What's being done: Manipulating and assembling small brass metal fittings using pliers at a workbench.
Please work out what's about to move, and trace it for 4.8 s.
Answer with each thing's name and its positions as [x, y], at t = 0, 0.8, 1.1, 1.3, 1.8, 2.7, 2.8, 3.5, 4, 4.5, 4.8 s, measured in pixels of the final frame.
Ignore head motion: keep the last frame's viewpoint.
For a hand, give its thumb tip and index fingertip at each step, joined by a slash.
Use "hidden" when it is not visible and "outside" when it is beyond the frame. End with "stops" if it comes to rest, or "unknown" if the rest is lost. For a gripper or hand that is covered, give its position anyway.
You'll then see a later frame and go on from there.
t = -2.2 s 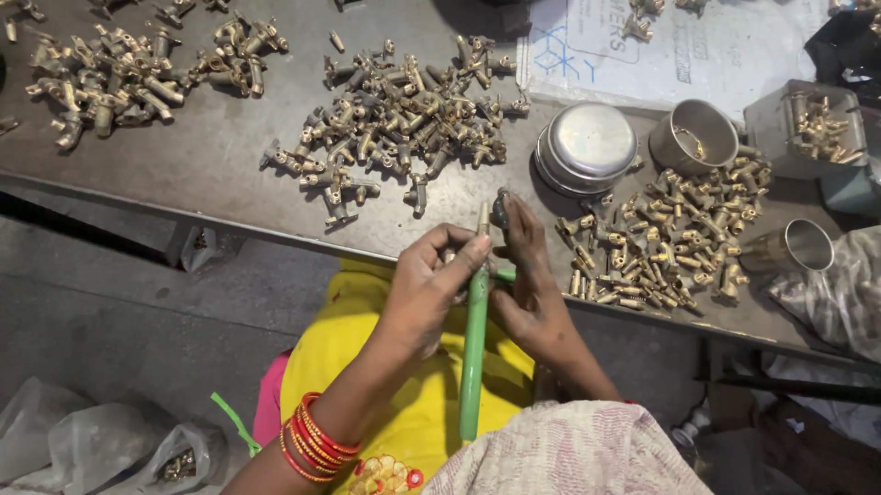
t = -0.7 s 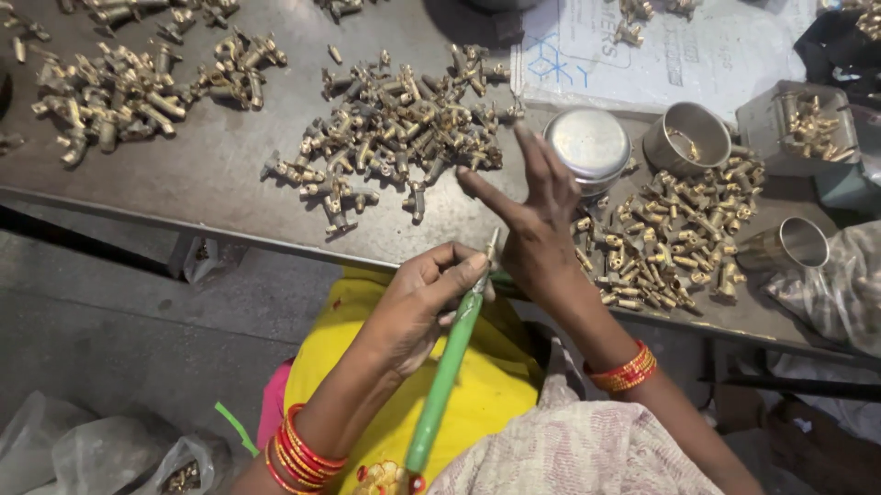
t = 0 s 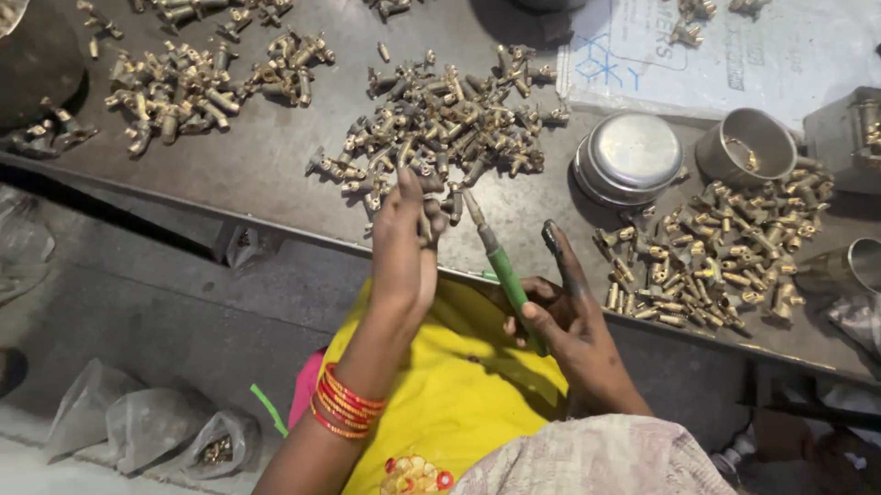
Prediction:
green-handled tool: [512, 289] [515, 282] [530, 273] [527, 292] [534, 299] [515, 290] [529, 288] [561, 270] [507, 277] [509, 285] [518, 274]
brass valve fitting: [429, 217] [459, 207] [467, 207] [464, 210] [399, 166] [455, 232] [461, 247] hidden hidden hidden hidden
brass valve fitting: hidden hidden hidden hidden hidden hidden hidden [389, 190] [442, 206] [450, 216] [424, 211]
left hand: [403, 176]/[431, 187] [447, 190]/[451, 164] [459, 201]/[467, 174] [462, 209]/[464, 171] [383, 159]/[377, 124] [449, 230]/[450, 201] [442, 230]/[455, 209] [416, 186]/[402, 184] [454, 210]/[443, 212] [447, 210]/[433, 180] [441, 208]/[441, 182]
right hand: [523, 310]/[553, 231] [533, 303]/[559, 225] [541, 294]/[565, 230] [541, 297]/[550, 233] [558, 301]/[551, 241] [531, 313]/[541, 250] [554, 312]/[545, 251] [573, 287]/[599, 225] [523, 296]/[543, 224] [528, 298]/[547, 231] [516, 300]/[542, 240]

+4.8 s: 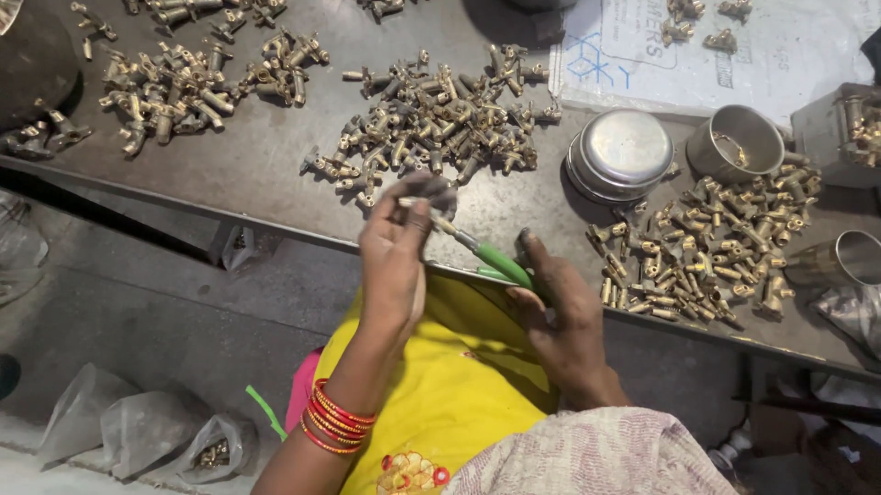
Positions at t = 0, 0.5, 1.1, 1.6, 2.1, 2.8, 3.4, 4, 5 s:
green-handled tool: [509, 267] [505, 273] [492, 368] [488, 374] [478, 368] [493, 298] [508, 296] [513, 289] [502, 284]
brass valve fitting: [416, 206] hidden hidden hidden hidden [400, 212] [443, 215] [449, 209] [446, 228]
left hand: [432, 202]/[432, 177] [465, 225]/[472, 204] [520, 270]/[523, 276] [522, 264]/[529, 273] [513, 263]/[516, 271] [372, 165]/[398, 168] [428, 190]/[440, 165] [445, 207]/[448, 176] [440, 223]/[444, 203]
right hand: [509, 293]/[531, 232] [518, 294]/[553, 222] [493, 278]/[554, 167] [502, 266]/[562, 177] [518, 253]/[510, 177] [502, 320]/[527, 238] [525, 302]/[530, 239] [540, 294]/[521, 252] [526, 308]/[539, 240]

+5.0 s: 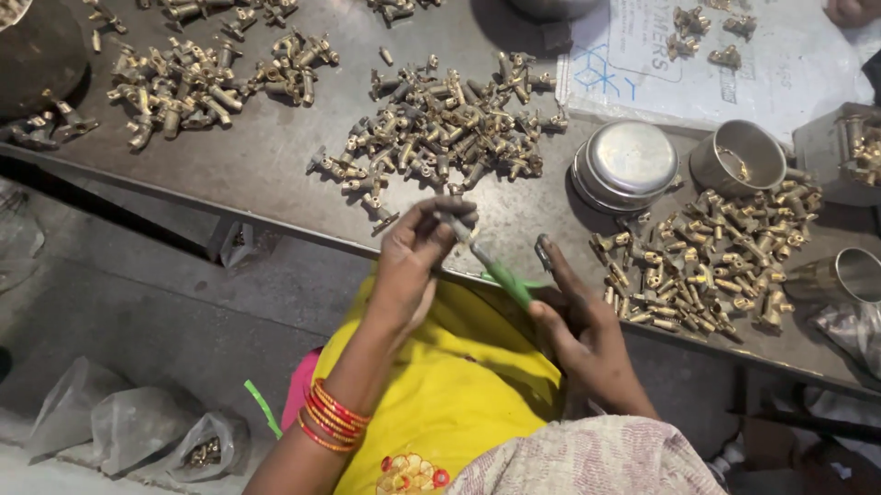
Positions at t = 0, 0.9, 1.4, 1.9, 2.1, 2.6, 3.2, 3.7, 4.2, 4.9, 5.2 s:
green-handled tool: [512, 286] [582, 270] [603, 227] [507, 266] [517, 273] [505, 279] [511, 284] [508, 285] [473, 354] [485, 372] [476, 377]
brass valve fitting: hidden [350, 172] [366, 181] [438, 203] [452, 201] [443, 216] [414, 205] hidden hidden hidden hidden
left hand: [453, 222]/[457, 203] [366, 191]/[357, 173] [375, 189]/[373, 166] [421, 207]/[425, 185] [443, 212]/[443, 190] [446, 212]/[445, 180] [418, 202]/[420, 171] [471, 237]/[476, 222] [508, 258]/[514, 259] [520, 269]/[527, 277] [523, 271]/[523, 281]
right hand: [535, 310]/[550, 243] [604, 286]/[602, 224] [622, 230]/[652, 182] [531, 282]/[542, 220] [541, 278]/[539, 224] [522, 298]/[530, 240] [520, 307]/[545, 241] [519, 300]/[544, 231] [511, 286]/[559, 192] [496, 269]/[540, 187] [502, 245]/[497, 204]

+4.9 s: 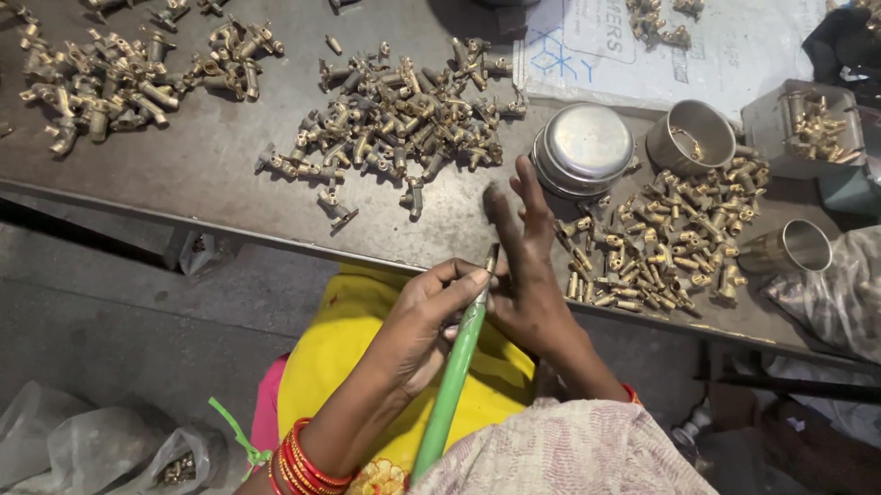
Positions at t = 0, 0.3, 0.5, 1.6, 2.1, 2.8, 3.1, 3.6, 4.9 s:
green-handled tool: [450, 385] [441, 391] [452, 372] [462, 288] [468, 284] [477, 298] [465, 288] [600, 217] [480, 281]
brass valve fitting: hidden hidden hidden [401, 215] [407, 213] [346, 182] [406, 223] [585, 76] hidden
brass valve fitting: hidden hidden hidden hidden hidden hidden [307, 185] [318, 193] [405, 213]
left hand: [479, 275]/[488, 283] [482, 277]/[484, 287] [472, 269]/[475, 269] [389, 196]/[395, 178] [400, 208]/[406, 173] [331, 176]/[329, 147] [397, 218]/[403, 194] [331, 204]/[326, 182] [390, 213]/[397, 190]
right hand: [456, 276]/[491, 192] [460, 251]/[451, 209] [503, 267]/[483, 189] [484, 308]/[507, 231] [490, 304]/[503, 232] [499, 301]/[495, 239] [489, 308]/[499, 243] [619, 215]/[630, 163] [504, 276]/[483, 236]

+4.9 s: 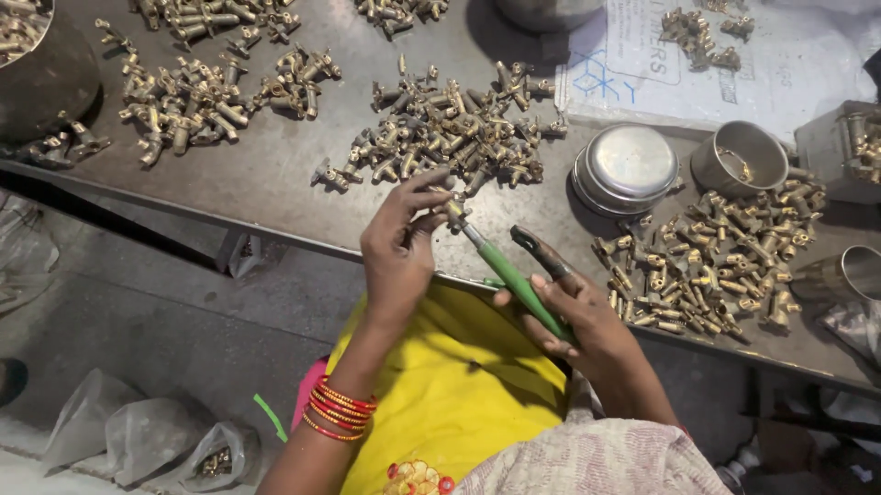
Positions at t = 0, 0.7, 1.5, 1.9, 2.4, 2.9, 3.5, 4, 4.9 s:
green-handled tool: [518, 283] [520, 280] [489, 370] [485, 376] [467, 375] [500, 290] [501, 281] [516, 271] [523, 294]
brass valve fitting: [450, 213] [435, 257] hidden hidden hidden [446, 246] [446, 227] [460, 212] [410, 172]
left hand: [434, 214]/[443, 192] [436, 261]/[452, 223] [520, 275]/[527, 276] [517, 269]/[530, 275] [515, 275]/[519, 280] [481, 233]/[469, 233] [429, 192]/[448, 186] [452, 202]/[463, 175] [402, 170]/[397, 135]
right hand: [542, 280]/[522, 241] [534, 297]/[563, 229] [499, 284]/[555, 175] [509, 272]/[554, 187] [501, 261]/[496, 203] [508, 302]/[545, 227] [511, 300]/[556, 218] [526, 287]/[544, 220] [533, 291]/[538, 223]

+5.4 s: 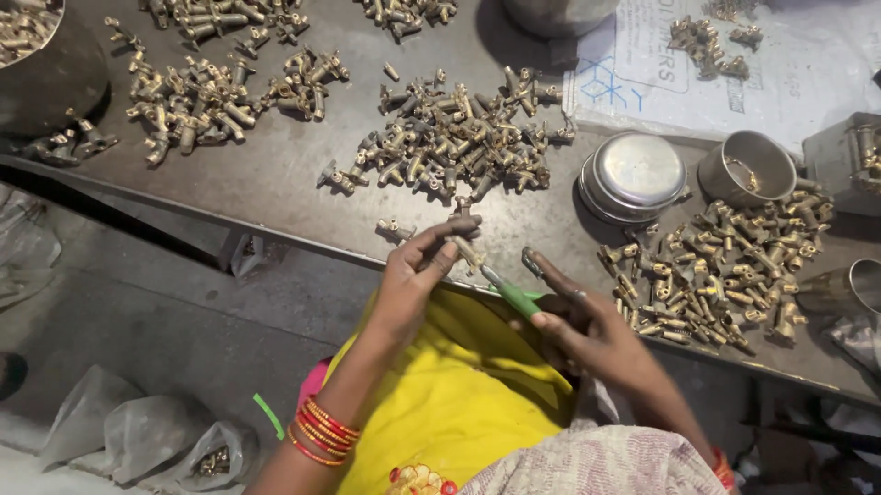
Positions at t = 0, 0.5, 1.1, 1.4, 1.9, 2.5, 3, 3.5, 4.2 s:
green-handled tool: [523, 302] [636, 260] [514, 275] [506, 279] [525, 271] [516, 296] [505, 308] [504, 356] [496, 371]
brass valve fitting: [468, 253] [698, 86] hidden hidden hidden hidden hidden hidden hidden
brass valve fitting: [336, 179] [335, 177] [397, 195] [438, 226] [459, 231] [397, 220] hidden hidden hidden
left hand: [456, 243]/[470, 222] [353, 188]/[324, 170] [392, 209]/[387, 170] [409, 238]/[437, 193] [445, 249]/[478, 213] [401, 217]/[396, 179] [477, 252]/[484, 240] [518, 255]/[521, 260] [522, 258]/[530, 269]
right hand: [537, 322]/[539, 255] [648, 246]/[686, 191] [529, 292]/[553, 213] [523, 299]/[530, 221] [536, 292]/[553, 221] [532, 303]/[551, 238] [510, 310]/[523, 239] [535, 296]/[544, 207] [504, 264]/[552, 191]

